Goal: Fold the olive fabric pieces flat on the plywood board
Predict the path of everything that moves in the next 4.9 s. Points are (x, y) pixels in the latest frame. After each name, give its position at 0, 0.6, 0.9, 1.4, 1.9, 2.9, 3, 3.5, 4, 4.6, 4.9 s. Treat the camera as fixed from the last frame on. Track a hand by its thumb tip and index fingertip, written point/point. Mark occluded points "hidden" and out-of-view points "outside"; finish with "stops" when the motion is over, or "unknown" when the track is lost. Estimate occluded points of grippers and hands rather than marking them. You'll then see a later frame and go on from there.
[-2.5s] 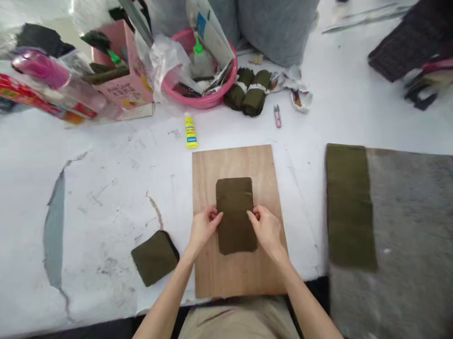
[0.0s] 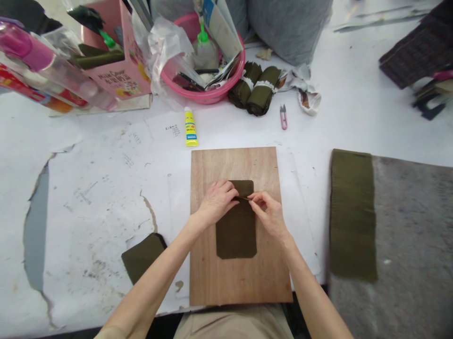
olive fabric piece: (236, 228) (236, 227) (235, 229) (241, 253) (335, 295) (361, 282) (362, 283) (361, 282) (361, 283) (362, 281) (369, 282)
left hand: (239, 202)/(237, 198) (221, 211)/(219, 206) (221, 220)/(217, 222) (231, 239)/(221, 237) (323, 274)/(305, 269) (343, 262)/(330, 261) (344, 262)/(330, 261) (342, 262)/(329, 262) (345, 263)/(328, 262) (341, 256)/(326, 258) (344, 251)/(332, 250)
right hand: (253, 202)/(253, 204) (250, 212)/(251, 205) (248, 219)/(248, 218) (258, 238)/(257, 239) (360, 286)/(351, 288) (380, 270)/(371, 271) (380, 270)/(373, 271) (378, 270)/(376, 268) (380, 270)/(376, 267) (385, 269)/(383, 262) (382, 255)/(378, 247)

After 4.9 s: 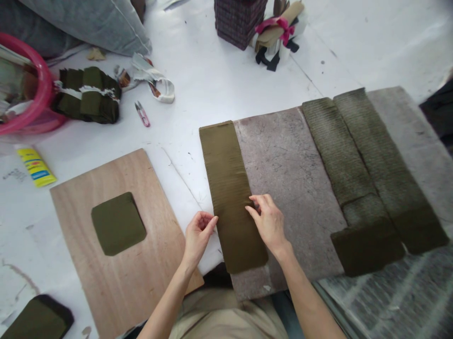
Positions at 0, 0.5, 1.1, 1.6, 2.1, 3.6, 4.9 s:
left hand: (217, 218)/(213, 221) (219, 215)/(215, 219) (220, 222)/(215, 231) (222, 226)/(213, 238) (222, 227)/(215, 238) (219, 223)/(216, 219) (106, 232)/(106, 225)
right hand: (250, 206)/(250, 199) (247, 203)/(251, 202) (247, 217)/(258, 225) (249, 221)/(258, 230) (249, 223)/(259, 232) (241, 221)/(247, 203) (126, 205)/(125, 192)

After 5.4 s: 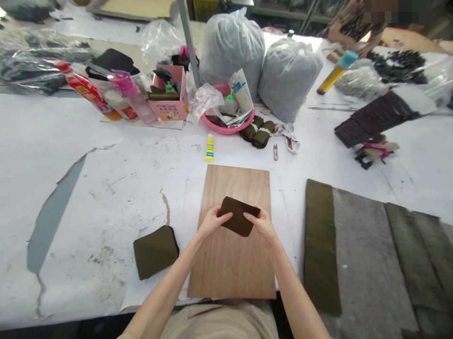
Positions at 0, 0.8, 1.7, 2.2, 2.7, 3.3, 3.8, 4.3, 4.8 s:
olive fabric piece with clipped corners: (239, 216) (246, 261) (249, 261) (245, 253) (246, 254) (242, 247) (243, 242) stops
left hand: (232, 215)/(233, 209) (244, 246)/(245, 243) (245, 251)/(245, 244) (242, 247)/(243, 246) (244, 247)/(242, 243) (238, 241)/(237, 237) (231, 218)/(230, 218) (233, 213)/(229, 213) (233, 213)/(230, 213)
right hand: (245, 214)/(247, 210) (260, 248)/(256, 240) (257, 249)/(251, 246) (254, 250)/(250, 243) (255, 245)/(249, 242) (251, 241)/(248, 237) (252, 238)/(249, 228) (247, 239)/(247, 224) (240, 243)/(241, 227)

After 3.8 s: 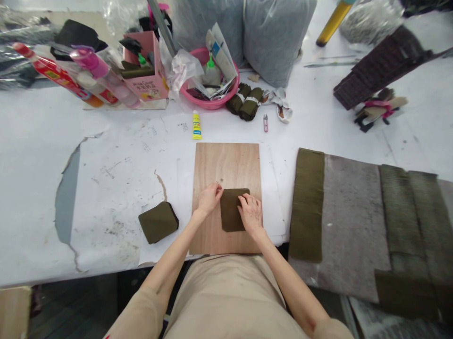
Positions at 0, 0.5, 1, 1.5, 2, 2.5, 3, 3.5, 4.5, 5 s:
left hand: (222, 191)/(221, 191) (225, 187)/(222, 187) (225, 187)/(222, 187) (225, 202)/(227, 199) (224, 196)/(223, 196) (224, 201)/(224, 198) (225, 203)/(226, 200) (231, 205)/(233, 204) (226, 206)/(224, 208) (227, 216)/(223, 224)
right hand: (242, 207)/(239, 198) (238, 207)/(238, 194) (231, 211)/(232, 197) (233, 216)/(232, 202) (233, 222)/(226, 215) (247, 208)/(243, 203) (246, 200)/(247, 202) (248, 206)/(246, 207) (247, 205)/(250, 195) (247, 205)/(250, 194)

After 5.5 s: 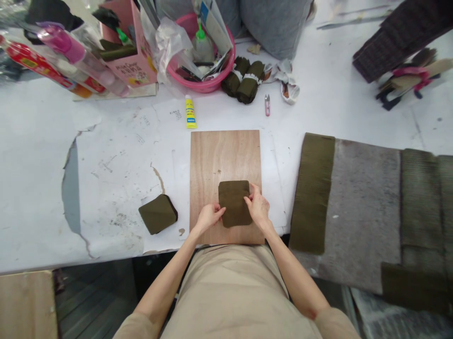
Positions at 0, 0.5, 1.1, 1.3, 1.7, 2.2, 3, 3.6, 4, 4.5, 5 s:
left hand: (225, 208)/(221, 217) (223, 209)/(218, 213) (224, 186)/(226, 184) (225, 182)/(225, 183) (225, 182)/(223, 183) (225, 180)/(224, 181) (225, 180)/(224, 180) (225, 180)/(224, 180) (225, 180)/(224, 180) (220, 185)/(221, 185) (222, 194)/(225, 189)
right hand: (247, 197)/(251, 185) (248, 196)/(252, 183) (238, 203)/(242, 188) (237, 204)/(243, 188) (236, 203)/(241, 187) (236, 204)/(241, 188) (239, 200)/(241, 188) (238, 204)/(237, 192) (226, 209)/(227, 194) (243, 190)/(241, 183) (240, 194)/(237, 188)

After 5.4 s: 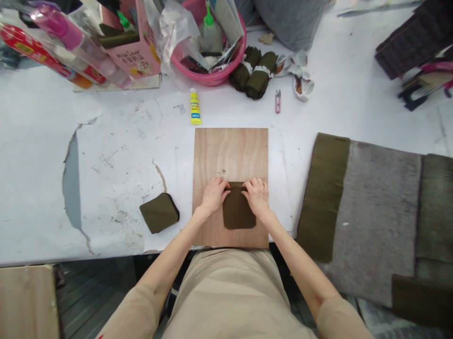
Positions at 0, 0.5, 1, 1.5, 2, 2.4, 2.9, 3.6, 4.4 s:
left hand: (229, 191)/(228, 189) (229, 193)/(232, 189) (229, 194)/(230, 192) (230, 205)/(227, 206) (229, 211)/(225, 218) (228, 211)/(222, 215) (225, 196)/(225, 195) stops
right hand: (243, 190)/(244, 188) (243, 192)/(241, 187) (244, 195)/(246, 192) (249, 200)/(251, 198) (250, 200)/(252, 195) (251, 199)/(254, 193) (246, 199)/(244, 192) (251, 188)/(253, 188) (251, 187)/(253, 190)

